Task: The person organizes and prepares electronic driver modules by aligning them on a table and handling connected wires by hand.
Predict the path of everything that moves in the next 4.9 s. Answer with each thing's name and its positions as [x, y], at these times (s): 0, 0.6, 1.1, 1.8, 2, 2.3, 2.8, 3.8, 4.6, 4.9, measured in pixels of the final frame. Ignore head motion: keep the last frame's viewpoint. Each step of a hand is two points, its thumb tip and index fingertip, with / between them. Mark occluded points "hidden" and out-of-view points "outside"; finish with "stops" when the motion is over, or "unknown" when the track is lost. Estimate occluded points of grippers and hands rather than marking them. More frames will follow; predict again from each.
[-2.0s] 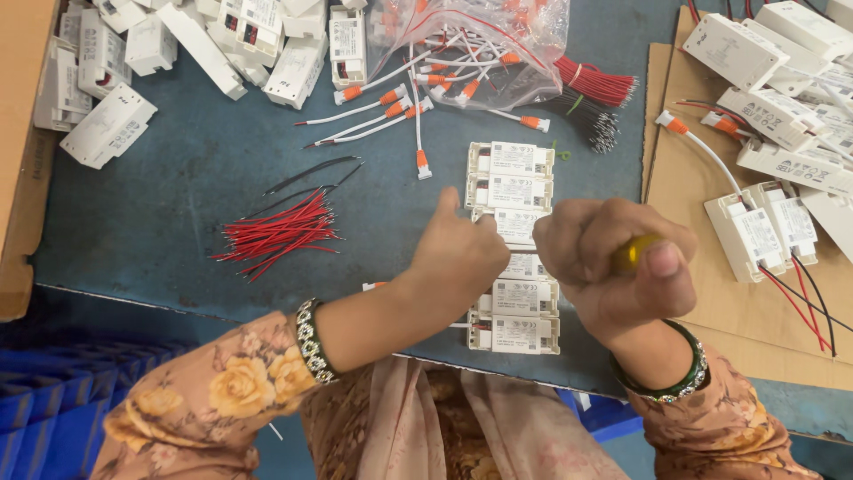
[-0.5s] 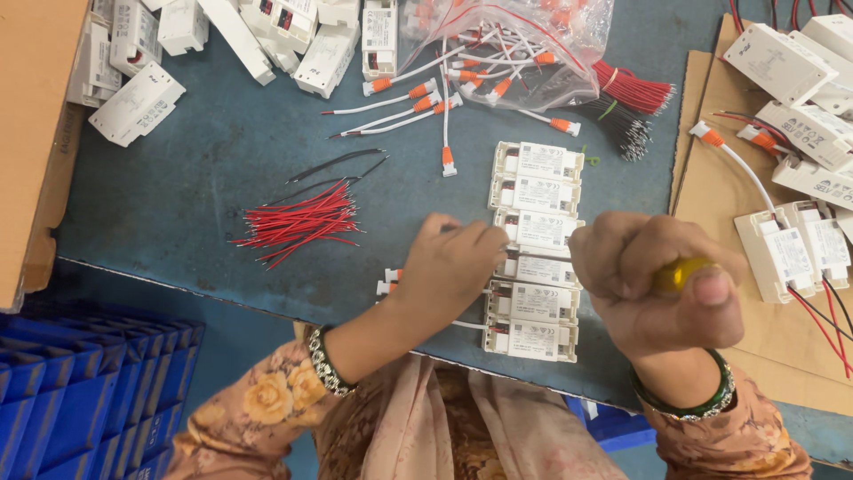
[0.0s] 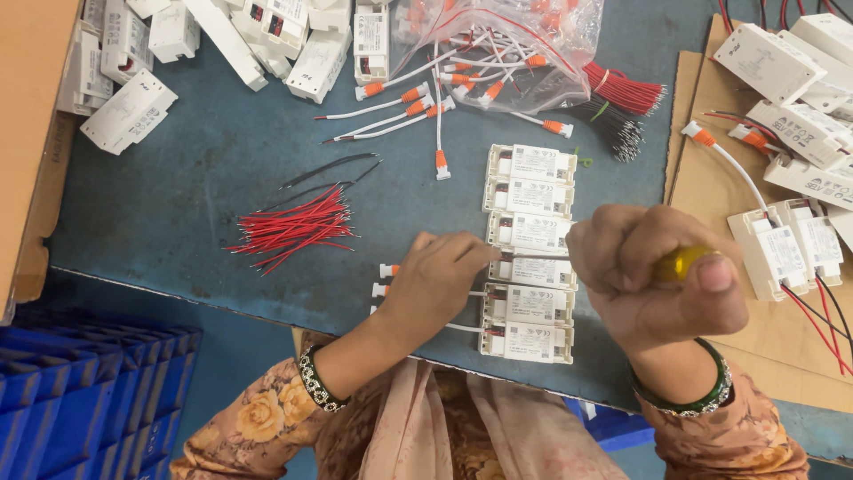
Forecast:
yellow-handled screwdriver: [666, 264] [668, 259] [820, 266] [579, 171] [556, 175] [565, 218] [563, 222] [509, 253] [520, 256] [523, 250]
white cable with orange connector: [439, 123] [439, 123] [439, 123] [426, 154] [430, 238] [437, 298] [431, 311] [409, 326] [401, 323] [404, 300]
white cable with orange connector: [435, 263] [426, 244] [440, 248] stops
left hand: [472, 267]/[493, 255] [483, 265]/[498, 254] [462, 230]/[464, 206] [412, 174]/[396, 165] [410, 261]/[398, 251] [429, 304]/[417, 291] [424, 303]/[414, 295] [452, 306]/[441, 294] [450, 303]/[451, 287] [448, 282]/[450, 271]
right hand: [718, 257]/[641, 284] [723, 252]/[643, 281] outside/[763, 289] [526, 178]/[540, 179] [507, 200]/[502, 181] [509, 237]/[501, 224] [500, 251]/[500, 243] [471, 282]/[474, 282] [473, 280]/[470, 273] [474, 272]/[478, 268]

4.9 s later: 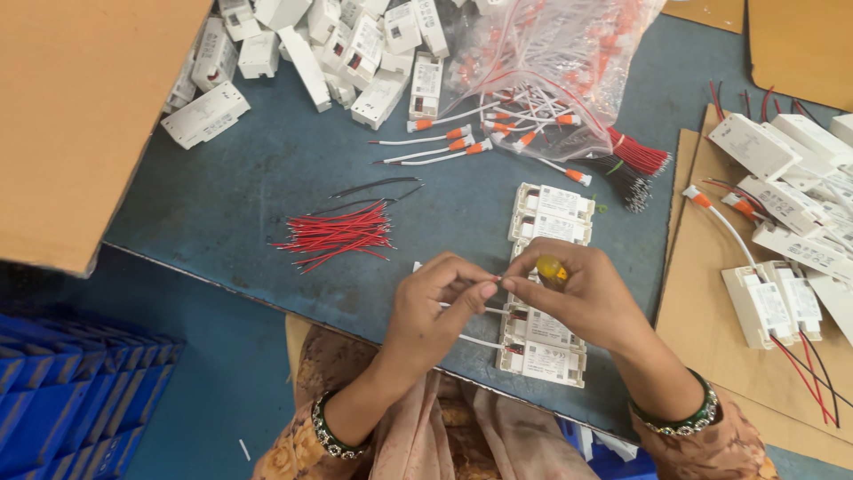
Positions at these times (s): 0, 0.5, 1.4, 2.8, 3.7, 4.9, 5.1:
yellow-handled screwdriver: [552, 269] [575, 266] [552, 277] [722, 215] [677, 235] [662, 243] [718, 241]
white cable with orange connector: [469, 284] [451, 279] [471, 279] [488, 252] [477, 244] stops
left hand: [491, 288]/[491, 281] [493, 284]/[488, 278] [489, 278]/[488, 283] [520, 251]/[513, 248] [517, 247]/[510, 249] [523, 254]/[515, 254] [525, 254]/[517, 252]
right hand: [509, 286]/[512, 284] [528, 282]/[522, 275] [513, 289]/[515, 280] [837, 193]/[714, 236] [710, 230]/[664, 263] [690, 239]/[654, 268] [772, 237]/[705, 267]

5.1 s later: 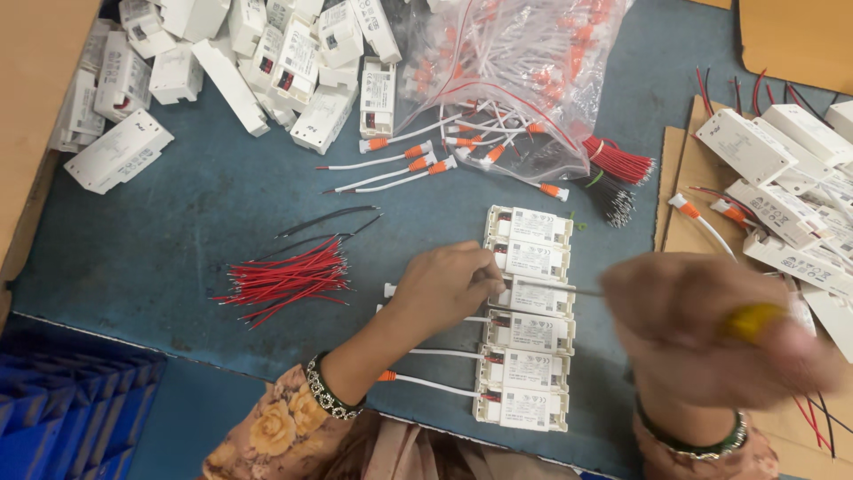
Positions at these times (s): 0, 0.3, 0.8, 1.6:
yellow-handled screwdriver: [720, 316] [702, 287] [679, 278] [649, 280]
right hand: [789, 328]/[702, 340] [786, 277]/[696, 314] [750, 262]/[671, 305] [701, 258]/[643, 300]

